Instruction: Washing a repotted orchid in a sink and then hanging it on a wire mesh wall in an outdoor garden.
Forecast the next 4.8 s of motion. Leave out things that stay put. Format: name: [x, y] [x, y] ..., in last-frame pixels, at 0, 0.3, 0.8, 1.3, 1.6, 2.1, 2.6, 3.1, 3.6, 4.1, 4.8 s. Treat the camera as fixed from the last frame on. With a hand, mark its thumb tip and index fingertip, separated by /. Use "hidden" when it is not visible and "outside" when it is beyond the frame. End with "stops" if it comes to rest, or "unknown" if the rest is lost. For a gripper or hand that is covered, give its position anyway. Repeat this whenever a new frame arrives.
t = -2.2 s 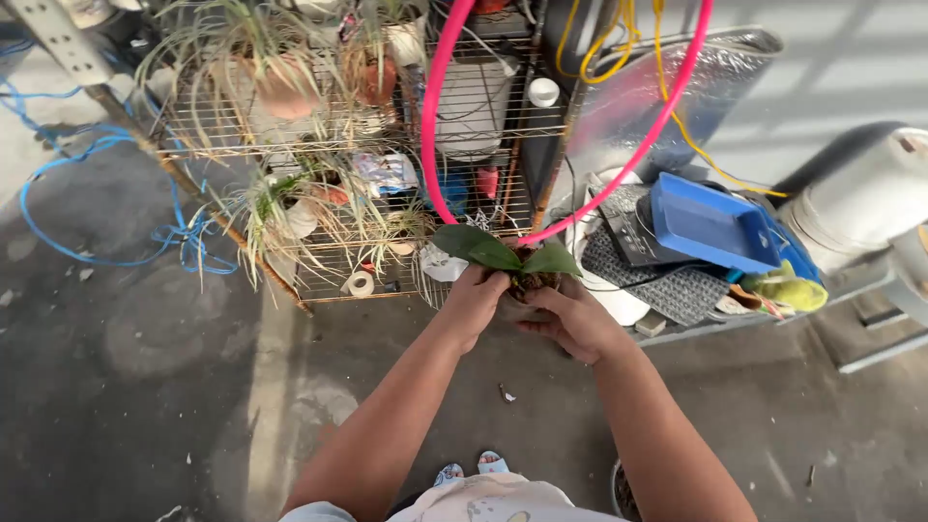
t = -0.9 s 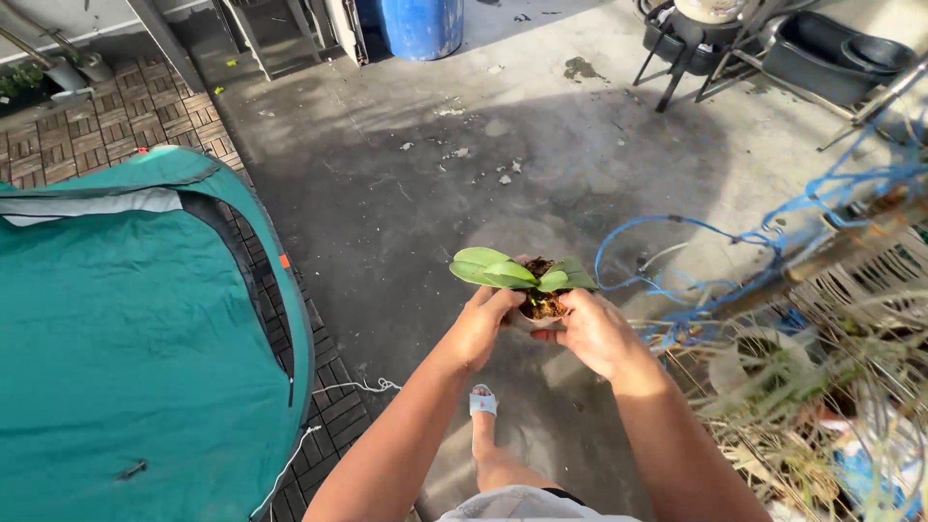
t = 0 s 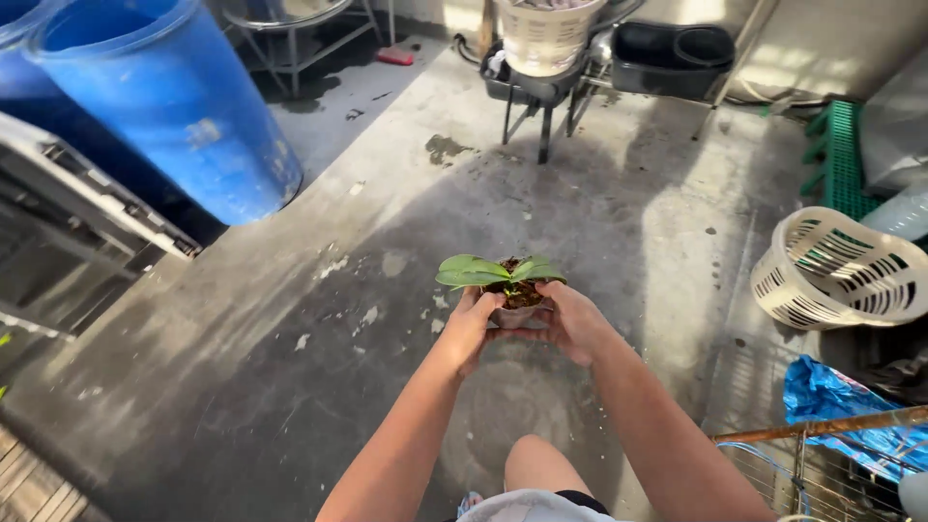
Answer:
orchid in small clear pot: [513, 287] [566, 145] outside outside outside outside outside outside outside stops
left hand: [505, 297]/[484, 267] [560, 140]/[551, 138] outside outside outside outside outside outside outside stops
right hand: [531, 284]/[531, 278] [584, 134]/[581, 143] outside outside outside outside outside outside outside stops

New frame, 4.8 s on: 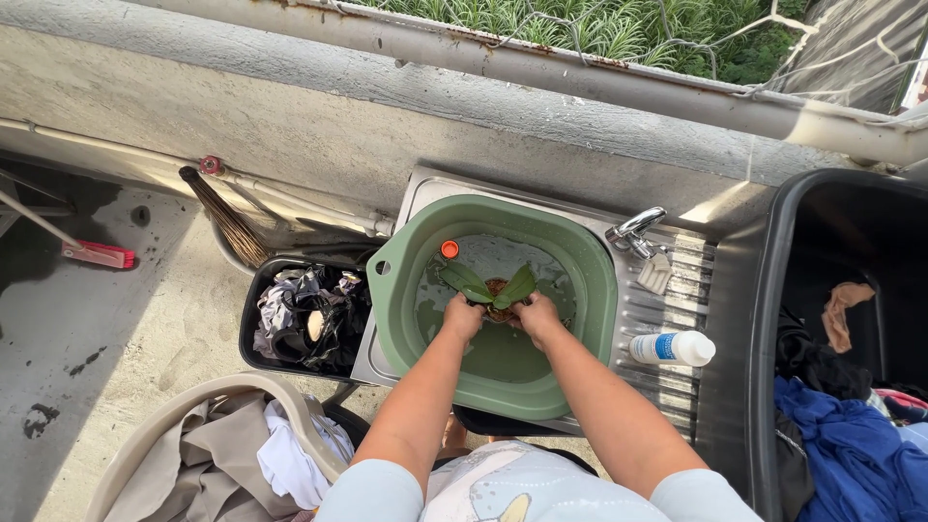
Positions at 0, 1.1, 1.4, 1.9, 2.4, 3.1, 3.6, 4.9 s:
orchid in small clear pot: [497, 297] [498, 299] [497, 298] [497, 298] [498, 300] [498, 297] [499, 289] [560, 257]
left hand: [483, 306]/[474, 295] [487, 309]/[480, 299] [485, 308]/[478, 300] [485, 309]/[479, 300] [484, 308]/[479, 304] [485, 305]/[476, 295] [490, 297]/[478, 287] [562, 269]/[540, 259]
right hand: [509, 301]/[510, 296] [509, 304]/[510, 301] [510, 303]/[510, 300] [510, 303]/[512, 300] [510, 304]/[511, 303] [510, 301]/[512, 299] [512, 294]/[515, 288] [599, 288]/[626, 268]

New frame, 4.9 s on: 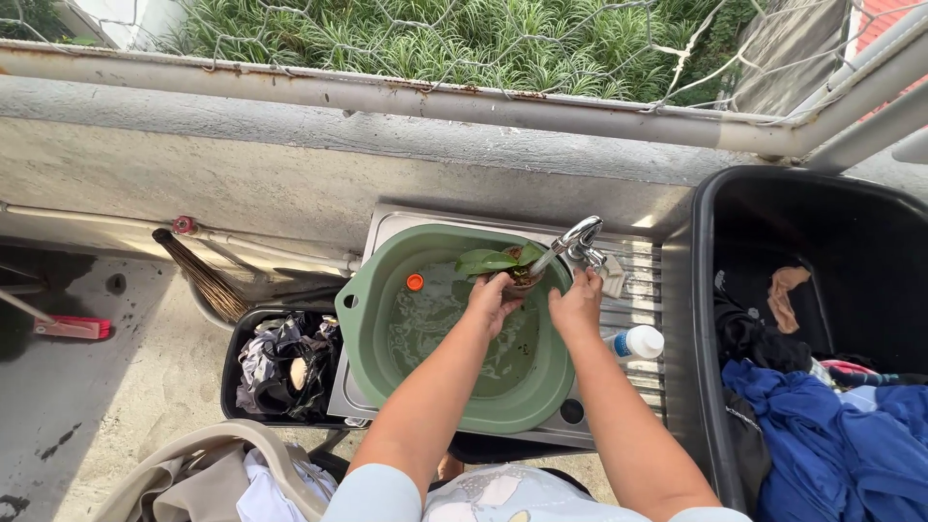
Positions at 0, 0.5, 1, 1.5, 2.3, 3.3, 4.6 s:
orchid in small clear pot: [513, 270] [512, 270] [499, 268] [497, 265] stops
left hand: [514, 280]/[497, 274] [505, 283]/[488, 274] [491, 277]/[476, 272] [497, 276]/[479, 275] [497, 275]/[478, 276] [497, 279]/[479, 272] [498, 273]/[483, 263]
right hand: [554, 295]/[576, 273] [537, 272]/[535, 266] [532, 259]/[526, 256] [541, 251]/[530, 251] [537, 264]/[527, 250] [529, 247]/[523, 247] [515, 264]/[517, 254]

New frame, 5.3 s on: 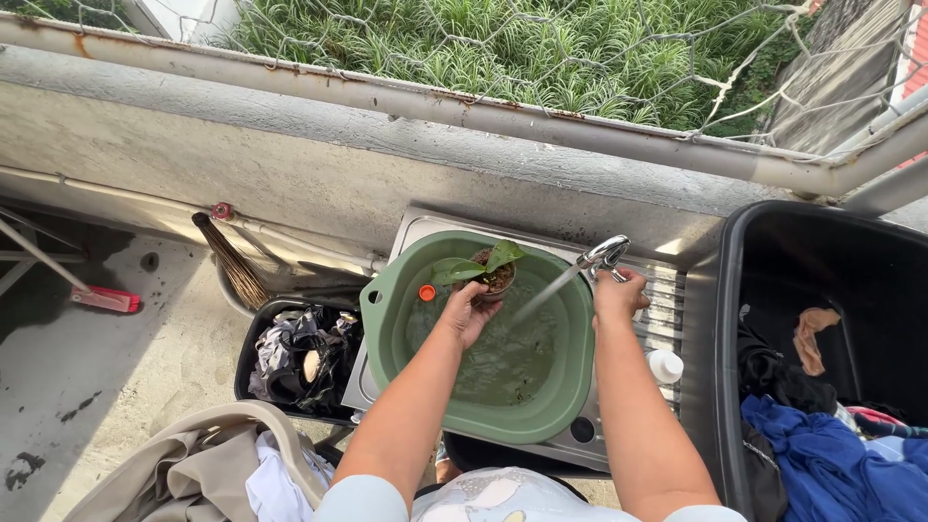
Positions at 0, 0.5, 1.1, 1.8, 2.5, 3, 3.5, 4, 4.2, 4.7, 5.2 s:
left hand: [488, 286]/[475, 276] [484, 286]/[470, 276] [485, 287]/[470, 278] [492, 281]/[474, 269] [493, 277]/[479, 267] [490, 279]/[469, 267] [488, 283]/[467, 272] [488, 280]/[470, 268] [487, 273]/[474, 267] [488, 264]/[475, 259] [489, 263]/[476, 257]
right hand: [598, 272]/[621, 275] [599, 272]/[601, 277] [627, 247]/[632, 258] [520, 267]/[525, 269] [511, 263]/[518, 260] [509, 270]/[515, 264] [510, 273]/[513, 268] [510, 268]/[515, 265] [512, 262]/[518, 261] stops

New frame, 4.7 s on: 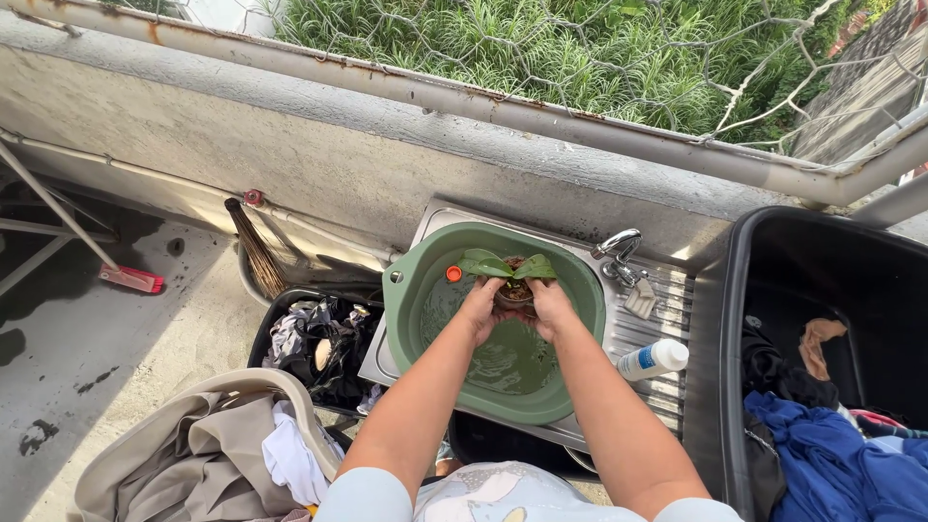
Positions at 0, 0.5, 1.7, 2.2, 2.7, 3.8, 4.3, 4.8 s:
orchid in small clear pot: [515, 281] [515, 280] [517, 280] [516, 276] [498, 292] outside outside hidden
left hand: [506, 272]/[492, 268] [507, 271]/[493, 266] [510, 271]/[498, 266] [503, 271]/[498, 269] [469, 296]/[469, 290] outside outside unknown
right hand: [526, 270]/[533, 274] [528, 267]/[533, 272] [529, 266]/[533, 273] [531, 262]/[537, 269] [518, 277]/[526, 280] outside outside unknown

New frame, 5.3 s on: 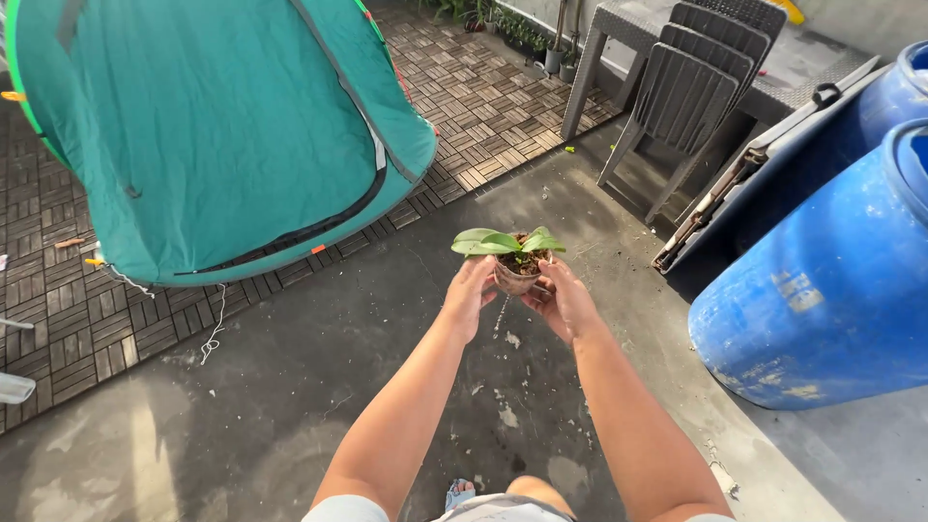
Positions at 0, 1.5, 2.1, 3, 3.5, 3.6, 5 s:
orchid in small clear pot: [518, 261] outside outside outside outside outside outside
left hand: [494, 256]/[489, 248] outside outside outside outside outside outside
right hand: [542, 261]/[541, 257] outside outside outside outside outside outside

